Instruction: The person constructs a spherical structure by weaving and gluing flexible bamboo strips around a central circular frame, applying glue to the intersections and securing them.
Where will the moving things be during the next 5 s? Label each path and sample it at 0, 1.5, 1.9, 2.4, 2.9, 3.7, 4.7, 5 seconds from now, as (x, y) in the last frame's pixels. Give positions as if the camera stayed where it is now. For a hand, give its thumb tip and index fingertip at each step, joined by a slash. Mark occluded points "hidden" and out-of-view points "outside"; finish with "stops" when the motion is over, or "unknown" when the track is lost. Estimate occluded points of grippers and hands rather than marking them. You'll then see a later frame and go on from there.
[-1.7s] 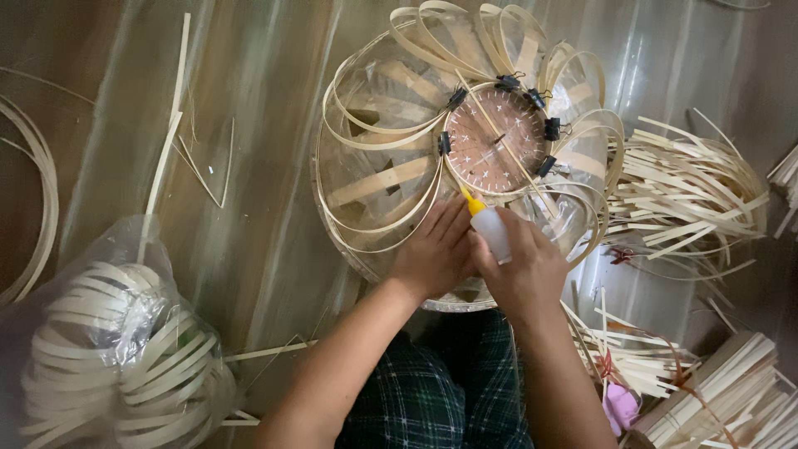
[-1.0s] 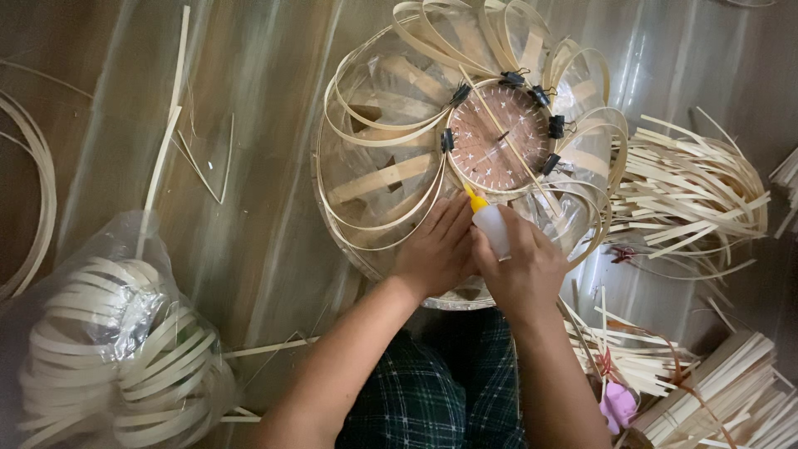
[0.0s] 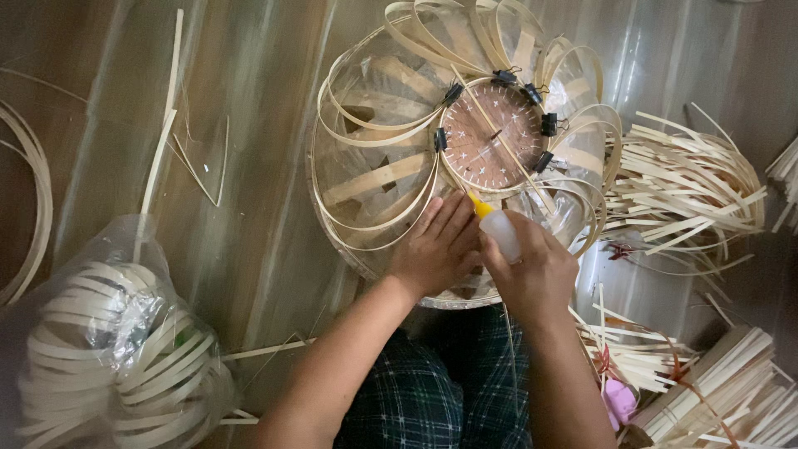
glue bottle with yellow nozzle: (497, 229) (523, 103) stops
black binder clip: (542, 161) (542, 161) (542, 161) (542, 161) (542, 161) (542, 161) (493, 173) (480, 171)
thin bamboo strip: (507, 322) (492, 253) (494, 254) (493, 254) (493, 252) (504, 286) stops
right hand: (486, 235)/(510, 210) (498, 231)/(504, 219) (499, 229)/(505, 217) (500, 228)/(505, 216) (500, 228)/(505, 216) (516, 195)/(542, 192) (501, 182)/(512, 172) (478, 178)/(486, 162)

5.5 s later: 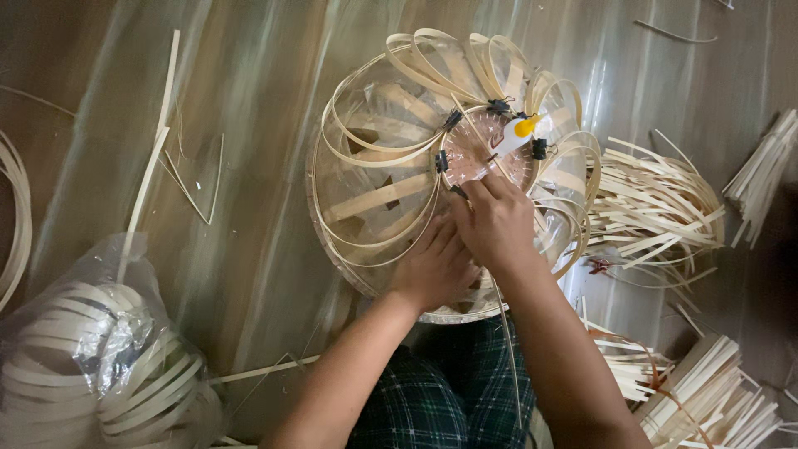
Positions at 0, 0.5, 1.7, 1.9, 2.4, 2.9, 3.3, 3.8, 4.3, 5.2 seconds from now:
black binder clip: (458, 191) hidden (458, 172) stops
thin bamboo strip: (500, 299) (500, 297) (494, 292) (484, 296) (484, 277) (485, 270) (508, 276) (488, 269) (486, 265) (480, 258)
long thin bamboo strip: hidden hidden hidden (535, 271) (573, 283) stops
left hand: (473, 265)/(475, 228) (476, 268)/(478, 229) (471, 266)/(486, 238) (476, 266)/(483, 248) (478, 277)/(491, 258) (478, 282)/(492, 263) (367, 264)/(363, 247) (356, 261)/(349, 252) (356, 260)/(347, 247) (347, 260)/(349, 249)
right hand: (455, 195)/(464, 187) (456, 188)/(469, 175) (485, 222)/(499, 192) (505, 304)/(524, 277) (493, 344)/(490, 316) (490, 391)/(463, 364) (466, 382)/(452, 362) (392, 288)/(379, 269) (384, 285)/(375, 271) (412, 302)/(404, 291)

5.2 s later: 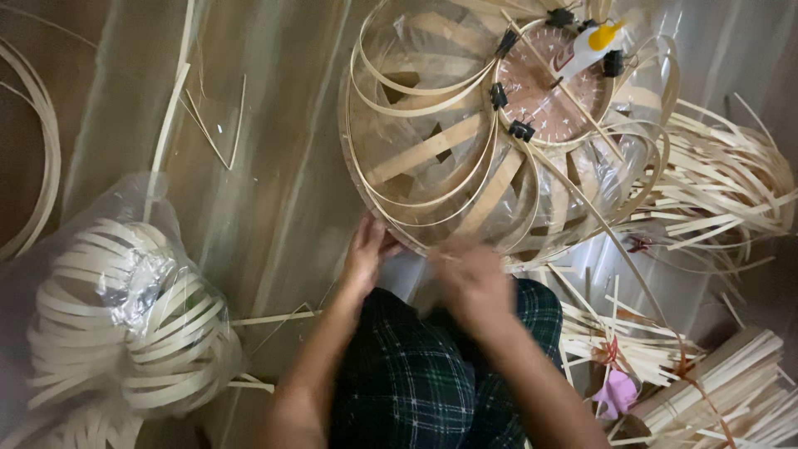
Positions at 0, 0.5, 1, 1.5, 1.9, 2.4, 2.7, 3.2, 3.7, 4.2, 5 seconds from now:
round bamboo frame on plastic-covered mold: (509, 106) (509, 106) (509, 106) (509, 106) (509, 106) (509, 106) (529, 119) (523, 123) (515, 136) stops
thin bamboo strip: (521, 234) (516, 236) (516, 242) (515, 240) (514, 240) (517, 244) (533, 249) (487, 248) stops
long thin bamboo strip: (630, 264) (558, 272) (540, 258) (531, 252) (524, 255) (524, 257) (538, 260) (492, 264) (527, 260) stops
left hand: (380, 223)/(382, 212) (399, 241)/(382, 214) (405, 239)/(387, 210) (402, 238)/(387, 211) (404, 237)/(391, 212) (402, 238)/(383, 210) (396, 234)/(389, 214) (338, 193)/(324, 187) (320, 230)/(331, 220) (319, 238)/(330, 237) (313, 243)/(303, 227)
right hand: (447, 276)/(440, 264) (566, 392)/(546, 346) (450, 281)/(443, 263) (439, 271)/(429, 248) (438, 271)/(428, 249) (434, 276)/(428, 245) (522, 276)/(531, 265) (504, 270)/(539, 248) (584, 311)/(581, 307) (561, 339)/(558, 326) (593, 314)/(596, 307)

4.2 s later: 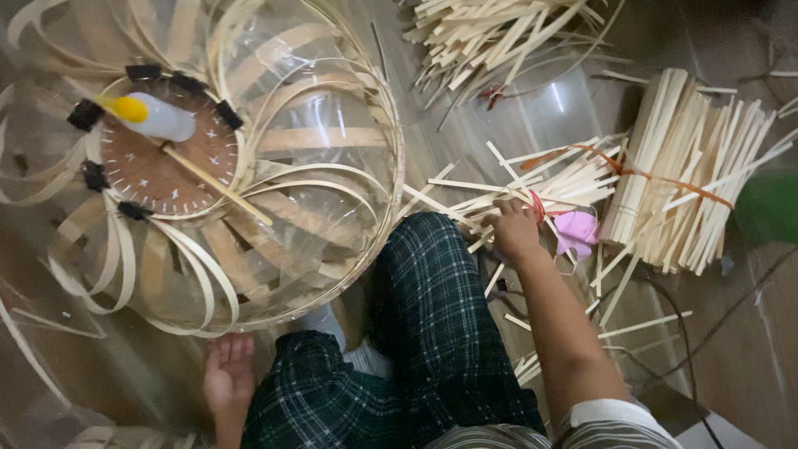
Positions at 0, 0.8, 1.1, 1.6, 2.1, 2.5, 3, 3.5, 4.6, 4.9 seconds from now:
flat pale bamboo strip: hidden (420, 213) (412, 290) (333, 306) (363, 323) (358, 322) (326, 310) (336, 304) (357, 328) (328, 339)
long flat pale bamboo strip: hidden hidden (403, 274) (461, 333) (373, 272) (448, 307) (408, 298) (498, 269) (398, 270) (463, 341)
left hand: (208, 342)/(219, 330) (186, 362)/(171, 355) (183, 350)/(175, 332) (270, 298)/(284, 277) (284, 312)/(297, 293) (260, 304)/(271, 284) (245, 301)/(255, 283) (198, 309)/(202, 291) (283, 326)/(289, 299) (303, 333)/(308, 324)
right hand: (495, 236)/(486, 226) (444, 232)/(443, 223) (384, 275)/(383, 272) (342, 312)/(329, 289) (388, 276)/(379, 272) (408, 244)/(399, 226) (394, 315)/(371, 283) (506, 254)/(503, 244) (421, 259)/(412, 249) (343, 336)/(320, 285)

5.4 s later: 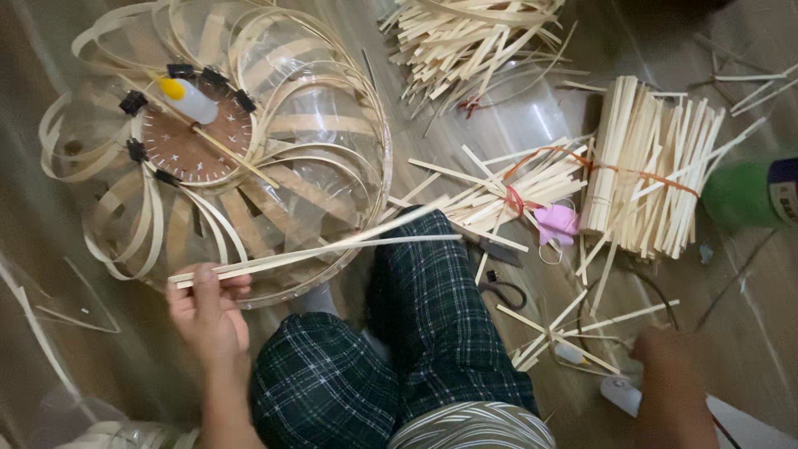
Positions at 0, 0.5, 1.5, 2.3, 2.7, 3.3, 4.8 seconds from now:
glue bottle with yellow nozzle: (187, 100) (187, 100) (187, 100) (187, 100) (187, 100) (187, 100) (253, 213)
flat pale bamboo strip: (324, 249) (316, 250) hidden hidden (300, 241) (277, 224) hidden
long flat pale bamboo strip: (330, 246) (332, 241) (350, 209) (383, 215) (400, 219) (360, 211) (383, 203)
left hand: (204, 270)/(202, 268) (205, 269)/(209, 263) (283, 248)/(236, 214) (283, 242)/(243, 209) (277, 239)/(239, 209) (281, 245)/(235, 207) (293, 239)/(258, 204)
right hand: (629, 275)/(633, 276) (476, 246)/(488, 224) (303, 231)/(295, 216) (305, 227)/(296, 214) (327, 201)/(312, 187) (276, 204)/(259, 193) (233, 239)/(223, 200)

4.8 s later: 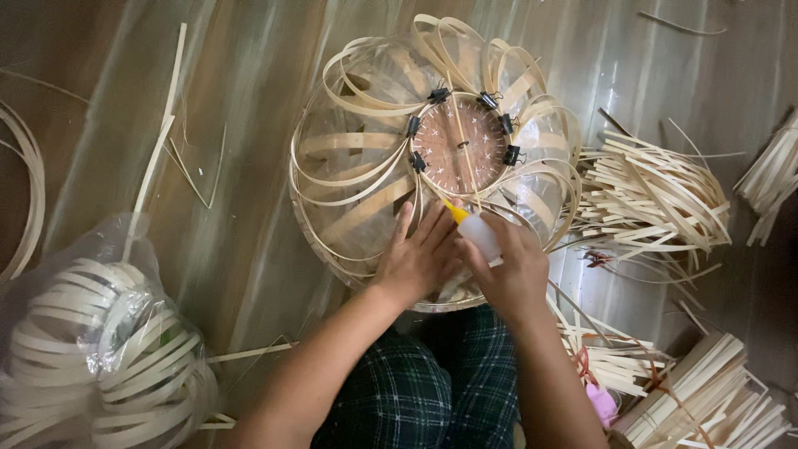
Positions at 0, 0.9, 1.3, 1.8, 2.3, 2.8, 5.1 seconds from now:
glue bottle with yellow nozzle: (476, 233) (483, 232) (482, 231) (505, 146) (487, 124) stops
black binder clip: (511, 155) (511, 155) (511, 155) (515, 154) (519, 154) hidden (440, 183)
flat pale bamboo strip: hidden hidden hidden (494, 278) (494, 275) (494, 272) (482, 298)
long flat pale bamboo strip: (567, 302) (569, 298) (569, 297) (591, 314) (593, 317) (593, 314) (550, 279)
left hand: (459, 265)/(460, 223) (460, 263)/(460, 221) (458, 261)/(461, 222) (460, 262)/(468, 217) (460, 263)/(471, 218) (459, 263)/(472, 219) (446, 269)/(477, 240)
right hand: (461, 242)/(486, 214) (472, 239)/(493, 216) (473, 236)/(494, 216) (488, 167)/(517, 147) (494, 151)/(536, 129) (524, 148)/(534, 162) unknown

